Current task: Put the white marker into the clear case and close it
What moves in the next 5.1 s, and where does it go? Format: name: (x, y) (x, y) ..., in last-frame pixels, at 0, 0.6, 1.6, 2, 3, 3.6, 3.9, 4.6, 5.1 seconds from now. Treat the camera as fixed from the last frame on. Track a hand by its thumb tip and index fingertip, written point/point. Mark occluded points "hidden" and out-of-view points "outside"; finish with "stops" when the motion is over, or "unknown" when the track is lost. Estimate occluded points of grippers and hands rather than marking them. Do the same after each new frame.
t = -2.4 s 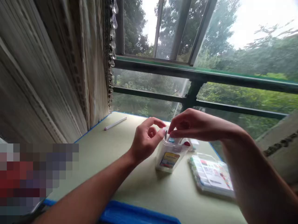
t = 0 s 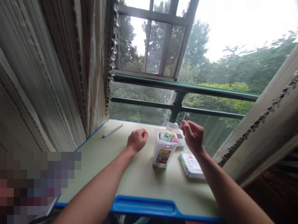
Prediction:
white marker with pink end: (113, 131) (113, 131) (113, 131) (115, 129) (141, 120) (151, 117) (154, 116) stops
left hand: (145, 134)/(147, 137) (140, 136)/(141, 138) (137, 136)/(134, 134) (118, 133)/(114, 129) (137, 126)/(139, 123) (148, 125)/(149, 118) (148, 126)/(150, 117) (143, 123)/(144, 120) (137, 122)/(142, 118)
right hand: (184, 121)/(183, 134) (176, 128)/(183, 140) (151, 178)/(148, 183) (159, 167)/(154, 170) (162, 164)/(160, 168) (182, 96)/(178, 101) (164, 109)/(163, 107) (169, 113)/(168, 113) (167, 116)/(166, 117)

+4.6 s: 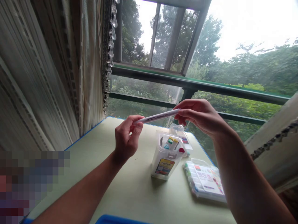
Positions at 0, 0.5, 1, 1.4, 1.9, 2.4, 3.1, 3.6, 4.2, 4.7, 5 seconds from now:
left hand: (142, 124)/(144, 120) (135, 122)/(142, 118) (134, 119)/(140, 118) (128, 118)/(136, 112) (129, 122)/(137, 112) (134, 123)/(142, 115) (134, 122)/(142, 118) (134, 121)/(141, 119) stops
right hand: (175, 113)/(174, 113) (173, 117)/(171, 118) (171, 123)/(169, 119) (172, 116)/(170, 118) (173, 112)/(171, 116) (175, 108)/(174, 112) (174, 114)/(173, 117) (174, 118)/(172, 122) (174, 116)/(173, 119) (175, 117)/(173, 117) (175, 119)/(173, 117)

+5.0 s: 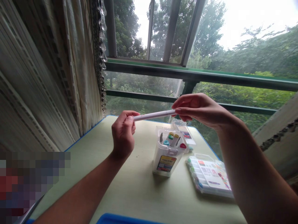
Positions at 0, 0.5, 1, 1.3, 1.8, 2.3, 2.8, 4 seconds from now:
left hand: (132, 116)/(139, 117) (133, 115)/(139, 117) (130, 113)/(138, 116) (144, 118)/(140, 118) (133, 115)/(139, 115) (132, 115)/(137, 114) (133, 116)/(135, 113) (145, 119)/(139, 118)
right hand: (174, 113)/(172, 111) (174, 112)/(170, 112) (174, 110)/(171, 109) (169, 118)/(173, 114) (172, 112)/(172, 110) (173, 108)/(169, 107) (174, 108)/(172, 106) (170, 111)/(172, 111)

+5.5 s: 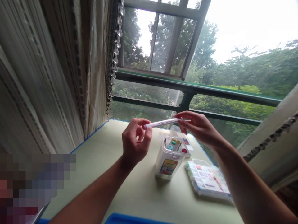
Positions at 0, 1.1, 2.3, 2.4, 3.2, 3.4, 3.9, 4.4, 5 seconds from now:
white marker with pink end: (162, 123) (170, 127) (173, 131) (175, 131) stops
left hand: (150, 129)/(149, 125) (156, 129)/(154, 122) (157, 127)/(156, 123) (158, 128)/(156, 122) (156, 126)/(156, 123) stops
right hand: (176, 123)/(174, 120) (189, 129)/(190, 124) (193, 143)/(196, 137) (194, 142)/(196, 135) (197, 137)/(197, 131) (198, 137)/(198, 131) (197, 135)/(196, 131) stops

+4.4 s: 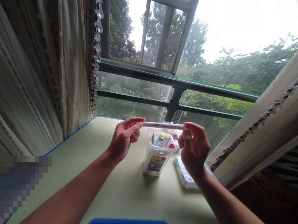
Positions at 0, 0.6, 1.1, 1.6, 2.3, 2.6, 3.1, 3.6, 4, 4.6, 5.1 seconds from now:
white marker with pink end: (164, 126) (163, 125) (163, 126) (163, 126) (163, 127) (163, 127) (164, 127) (175, 125) (210, 92) (169, 114) (162, 120)
left hand: (145, 124)/(145, 121) (145, 124)/(145, 121) (145, 124)/(145, 121) (144, 124)/(145, 122) (144, 124)/(145, 122) (145, 125)/(145, 123) (146, 125)/(147, 123) (143, 125)/(147, 126) (148, 129)/(148, 129) stops
right hand: (184, 130)/(184, 125) (184, 130)/(183, 127) (184, 130)/(183, 127) (184, 131)/(182, 128) (184, 131)/(182, 128) (184, 131)/(182, 128) (185, 130)/(184, 127) (200, 122)/(199, 118) (244, 79)/(244, 65) (179, 90)/(176, 89) (168, 99)/(166, 97)

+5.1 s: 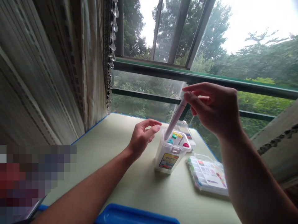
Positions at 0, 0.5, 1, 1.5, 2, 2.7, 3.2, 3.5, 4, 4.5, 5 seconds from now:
white marker with pink end: (176, 117) (172, 124) (168, 131) (167, 137) (165, 144) (164, 150) (165, 152) stops
left hand: (162, 126)/(162, 127) (160, 128)/(162, 127) (162, 129)/(163, 127) (167, 132)/(161, 130) (167, 130)/(162, 131) (168, 132)/(163, 130) stops
right hand: (183, 95)/(181, 93) (178, 105)/(173, 101) (173, 117)/(172, 116) (170, 120)/(170, 120) (167, 131)/(169, 130) (166, 139)/(170, 140) (164, 139)/(174, 142) (164, 139)/(171, 141) (165, 142)/(169, 142) (164, 139)/(175, 144) (164, 141)/(175, 145)

